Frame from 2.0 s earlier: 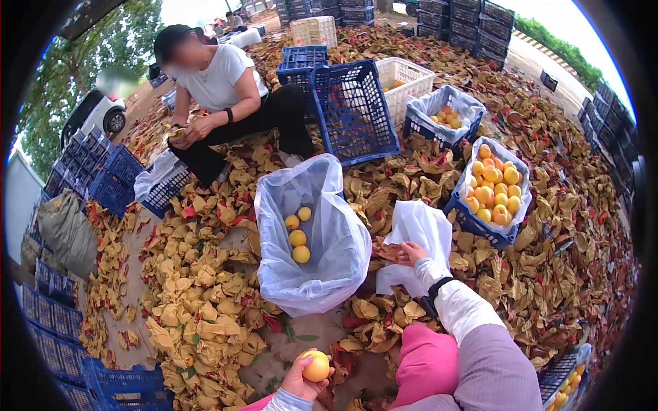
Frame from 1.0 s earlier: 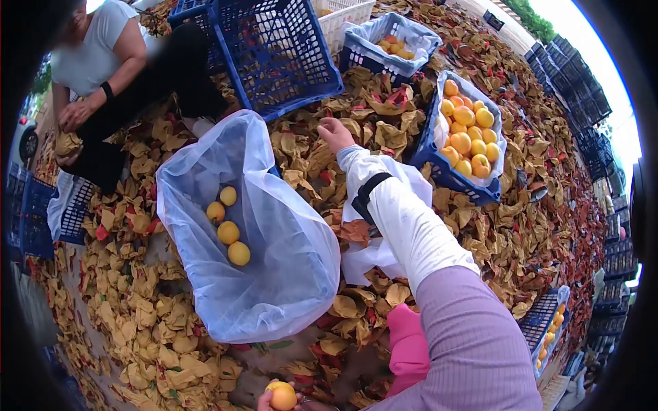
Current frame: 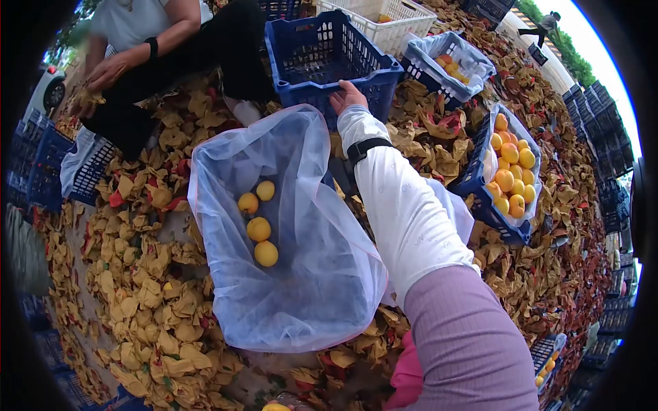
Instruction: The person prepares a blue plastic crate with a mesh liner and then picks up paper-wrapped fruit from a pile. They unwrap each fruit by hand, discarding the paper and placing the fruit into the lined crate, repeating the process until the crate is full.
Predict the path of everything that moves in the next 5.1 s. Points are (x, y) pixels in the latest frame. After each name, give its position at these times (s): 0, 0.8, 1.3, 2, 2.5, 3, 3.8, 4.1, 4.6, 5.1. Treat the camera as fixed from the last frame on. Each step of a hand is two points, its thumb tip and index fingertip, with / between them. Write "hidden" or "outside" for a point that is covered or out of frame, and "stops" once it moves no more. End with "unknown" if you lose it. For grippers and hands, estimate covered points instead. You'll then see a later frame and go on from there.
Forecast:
blue plastic crate: (331, 67) (548, 131) (583, 324) (516, 362) (516, 357) (517, 335) (491, 322) stops
white mesh liner: (447, 216) (447, 216) (447, 216) (447, 216) (447, 216) (447, 216) (447, 216) (419, 252) (528, 290) (537, 374)
yellow-orange peach: (276, 408) outside outside outside outside outside outside outside outside outside
left hand: outside/(276, 402) outside outside outside outside outside outside outside outside outside

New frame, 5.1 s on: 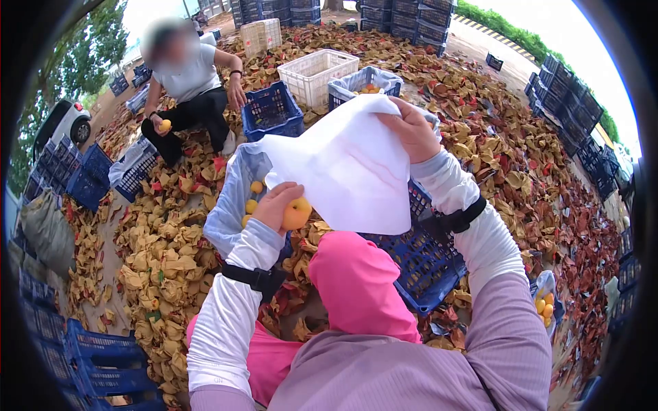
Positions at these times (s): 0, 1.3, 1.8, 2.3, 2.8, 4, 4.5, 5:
white mesh liner: (347, 164) (364, 166) (341, 165) (319, 187) (361, 188) (373, 134) (372, 152) (366, 132)
yellow-orange peach: (295, 212) (346, 242) (333, 236) (320, 232) (283, 231) (286, 159) (291, 167) (290, 157)
left hand: (294, 185)/(298, 183) (368, 245)/(360, 236) (343, 209)/(348, 210) (325, 207)/(333, 211) (279, 205)/(286, 205) (285, 136)/(288, 143) (292, 151)/(294, 156) (292, 138)/(295, 140)
right hand: (380, 114)/(372, 103) (391, 95)/(377, 99) (413, 105)/(413, 101) (344, 211)/(345, 207) (444, 155)/(441, 156) (436, 183)/(437, 179) (449, 161)/(445, 157) (474, 135)/(468, 132)

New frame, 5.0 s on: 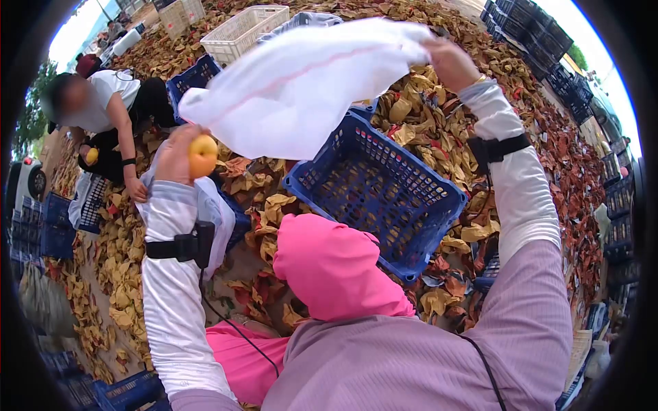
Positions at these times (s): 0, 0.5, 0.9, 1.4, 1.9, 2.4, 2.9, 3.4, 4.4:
white mesh liner: (298, 87) (364, 170) (384, 176) (391, 184) (398, 192) (389, 194) (375, 190) (340, 187) (354, 159)
yellow-orange peach: (202, 155) (293, 218) (310, 215) (326, 191) hidden hidden hidden hidden (277, 233)
left hand: (197, 131)/(203, 131) (298, 208)/(297, 211) (318, 210)/(315, 210) (326, 201)/(338, 176) (312, 209)/(312, 204) (300, 213)/(300, 208) (303, 226)/(301, 225) (292, 221)/(281, 209) (280, 221)/(283, 225)
right hand: (439, 68)/(430, 65) (468, 216)/(464, 213) (469, 242)/(467, 235) (420, 261)/(422, 235) (426, 270)/(427, 268) (419, 298)/(414, 292) (431, 274)/(430, 271) (308, 146)/(294, 130) (271, 155)/(272, 152)

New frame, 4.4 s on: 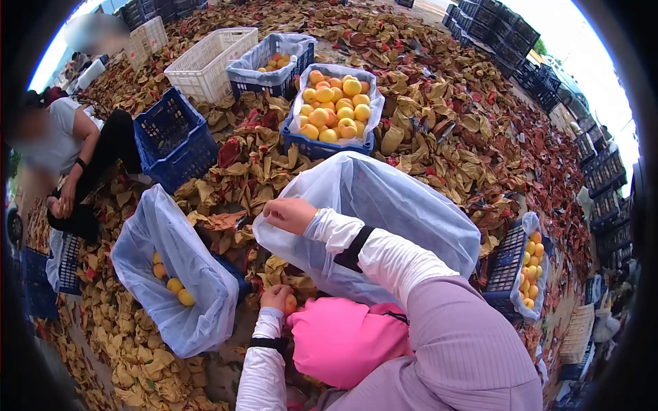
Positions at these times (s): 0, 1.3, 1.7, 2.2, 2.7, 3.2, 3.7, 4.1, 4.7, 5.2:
blue plastic crate: (370, 231) (370, 231) (370, 231) (370, 231) (370, 231) (377, 228) (391, 246) (303, 221) (288, 224) (265, 244)
white mesh liner: (370, 216) (383, 223) (366, 222) (362, 226) (363, 227) (360, 225) (368, 241) (294, 218) (292, 220) (242, 210)
yellow-orange peach: (289, 303) (347, 234) (335, 242) (346, 247) (348, 245) (335, 257) stops
left hand: (288, 288)/(291, 290) (317, 241)/(291, 228) (262, 240)/(264, 235) (279, 266)/(278, 262) (274, 276)/(267, 272) (318, 265)/(292, 250) (337, 285)/(327, 256) (237, 263)/(230, 258) (255, 268)/(221, 267) (218, 357)/(206, 343)
right hand: (272, 221)/(272, 216) (345, 219)/(341, 223) (340, 246)/(341, 236) (347, 259)/(346, 235) (349, 251)/(344, 225) (344, 233)/(338, 218) (391, 186)/(394, 174) (271, 154)/(276, 143) (283, 221)/(272, 206) (275, 254)/(272, 238)

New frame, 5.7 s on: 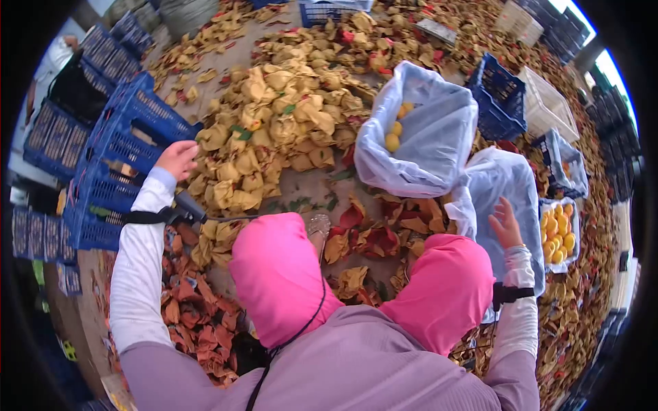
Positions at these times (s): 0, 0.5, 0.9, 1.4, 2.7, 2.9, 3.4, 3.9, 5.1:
yellow peach: hidden hidden hidden hidden (281, 267) (279, 265) (263, 254) (295, 222) (394, 143)
tan paper wrapper: hidden hidden (217, 263) (228, 232) (281, 267) (280, 262) (275, 249) (292, 251) hidden

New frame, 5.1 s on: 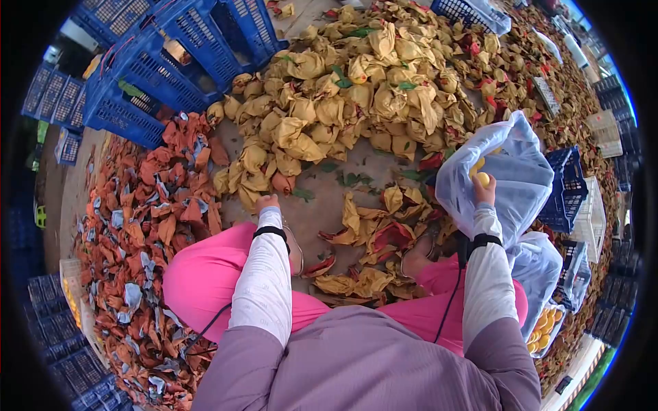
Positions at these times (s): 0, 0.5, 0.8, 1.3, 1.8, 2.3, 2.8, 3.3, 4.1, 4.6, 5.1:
yellow peach with leaves: (283, 183) (284, 186) (314, 200) (370, 203) (397, 224) (406, 235) (395, 224) (387, 233) (391, 225) (340, 199) (358, 224)
orange paper wrapper: (283, 183) (281, 173) (311, 193) (407, 256) (444, 305) (464, 331) (469, 318) (463, 315) (456, 323) (383, 269) hidden
left hand: (276, 194)/(271, 198) (297, 183)/(274, 174) (305, 185)/(301, 190) (348, 187)/(366, 188) (393, 242)/(383, 200) (399, 253)/(386, 241) (380, 218)/(383, 226) (396, 240)/(405, 215) (390, 229)/(383, 200) (325, 181)/(351, 185) (359, 192)/(363, 190)
right hand: (474, 175)/(485, 172) (475, 176)/(476, 173) (479, 172)/(483, 170) (363, 232)/(379, 184) (424, 220)/(399, 201) (433, 227)/(408, 210) (410, 241)/(392, 214) (410, 222)/(373, 223) (416, 229)/(387, 207) (384, 222)/(388, 215) (357, 240)/(369, 209)

